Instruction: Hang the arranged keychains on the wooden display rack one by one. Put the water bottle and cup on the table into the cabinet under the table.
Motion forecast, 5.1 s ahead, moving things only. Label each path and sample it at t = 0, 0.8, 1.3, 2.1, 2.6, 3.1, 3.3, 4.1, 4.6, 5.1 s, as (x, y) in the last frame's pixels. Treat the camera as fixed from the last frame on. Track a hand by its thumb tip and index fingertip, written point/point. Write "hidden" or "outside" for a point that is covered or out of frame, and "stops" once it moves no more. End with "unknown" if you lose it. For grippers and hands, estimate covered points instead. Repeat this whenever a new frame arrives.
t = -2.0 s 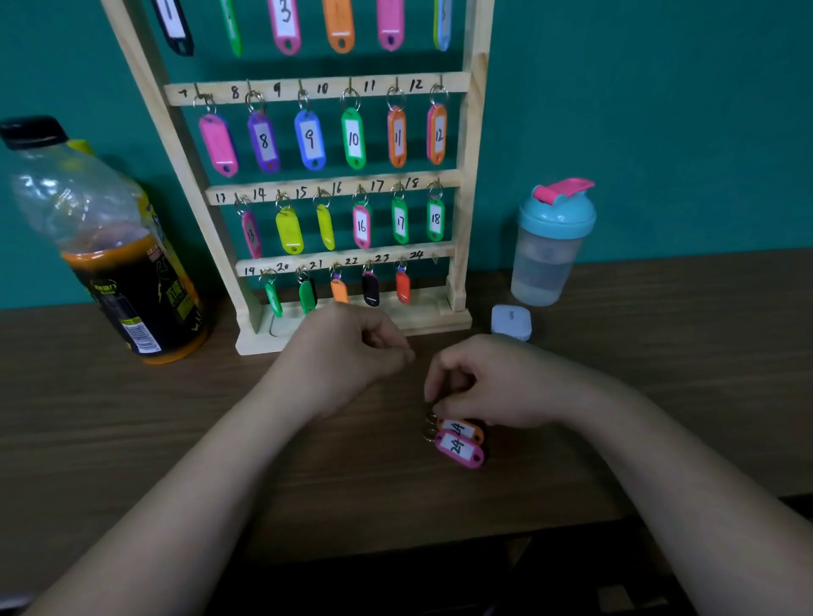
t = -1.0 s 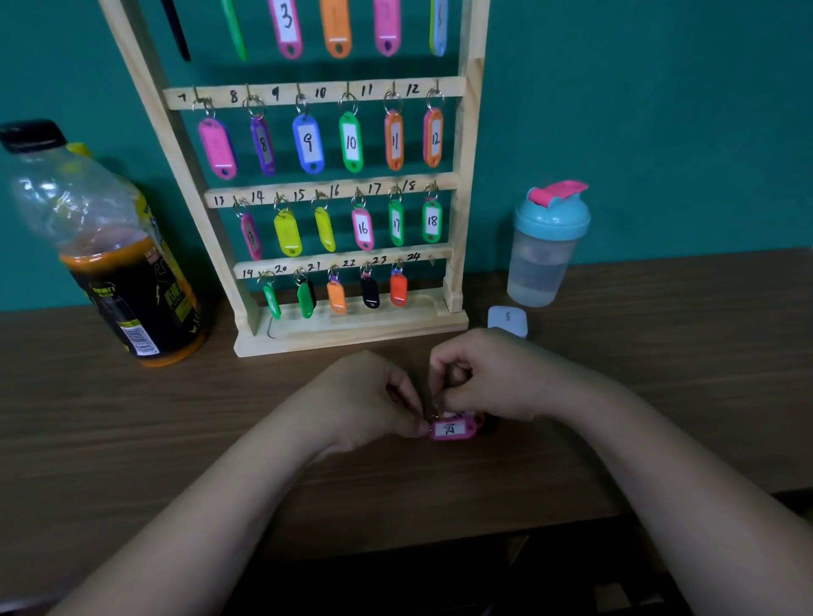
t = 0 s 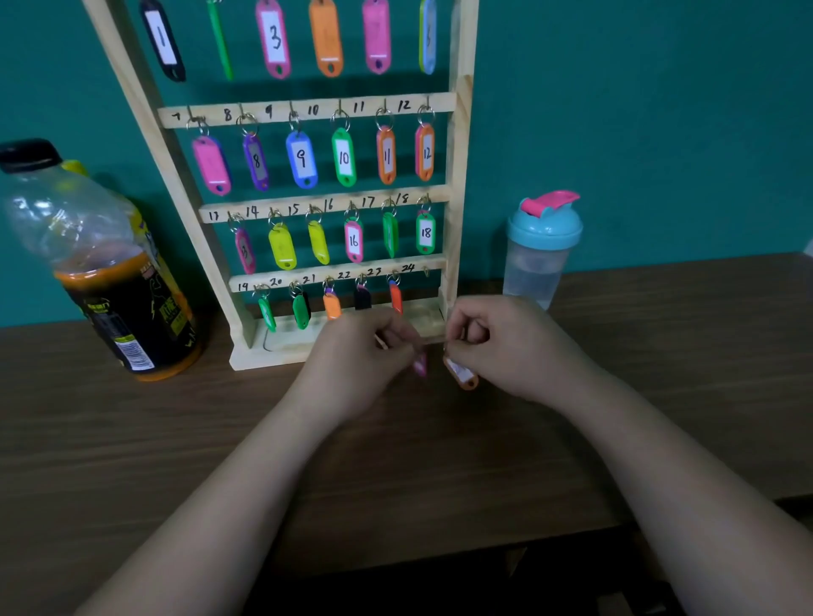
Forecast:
orange key tag: (461, 372) (438, 305) (429, 297) stops
pink key tag: (419, 363) (423, 290) hidden hidden hidden hidden hidden hidden hidden hidden
shaker cup with blue and pink lid: (540, 254) (540, 254) (540, 254) (540, 254) (540, 253) (551, 278) (589, 311) (791, 611) (649, 592) (619, 550)
small pale blue case: (503, 331) (503, 331) (503, 331) (503, 331) (512, 332) (516, 350) (539, 395) outside (582, 614) (572, 594)
left hand: (410, 349)/(417, 351) (418, 269)/(421, 280) (404, 273)/(408, 273) (458, 346)/(455, 337) (516, 344)/(507, 306) (529, 371)/(505, 320) (555, 421)/(528, 355) outside/(614, 597) (574, 606)/(551, 577) (551, 595)/(538, 552)
right hand: (448, 349)/(450, 346) (443, 281)/(446, 287) (438, 269)/(436, 275) (531, 289)/(544, 292) (509, 275)/(553, 252) (522, 306)/(564, 276) (552, 342)/(596, 298) outside/(770, 548) outside/(654, 574) (580, 580)/(623, 536)

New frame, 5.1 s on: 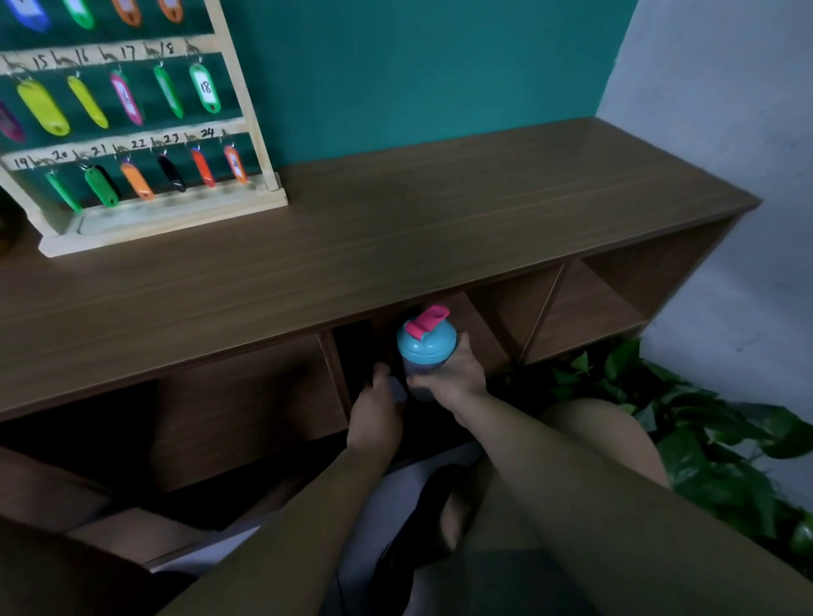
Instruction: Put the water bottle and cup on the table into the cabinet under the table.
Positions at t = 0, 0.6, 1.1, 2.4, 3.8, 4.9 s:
small pale blue case: (396, 390) (387, 377) hidden hidden (372, 384) (372, 384)
black-capped juice bottle: outside outside outside outside outside (255, 439)
yellow-capped clear bottle: outside outside outside outside outside (213, 439)
left hand: (392, 402)/(384, 376) (389, 398)/(377, 364) (302, 433)/(298, 411) outside outside (193, 507)/(158, 463)
right hand: (405, 381)/(440, 348) (413, 379)/(451, 357) (310, 423)/(317, 419) outside outside (270, 481)/(284, 410)

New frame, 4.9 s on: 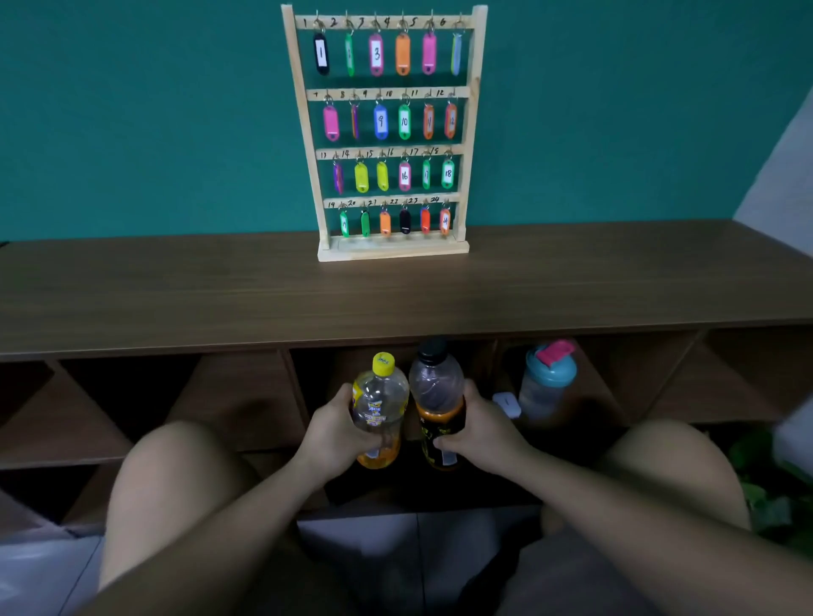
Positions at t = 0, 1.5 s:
black-capped juice bottle: (438, 406) (432, 378)
yellow-capped clear bottle: (379, 413) (393, 379)
left hand: (388, 443)/(368, 407) (387, 388)/(368, 361)
right hand: (436, 445)/(451, 396) (437, 392)/(455, 376)

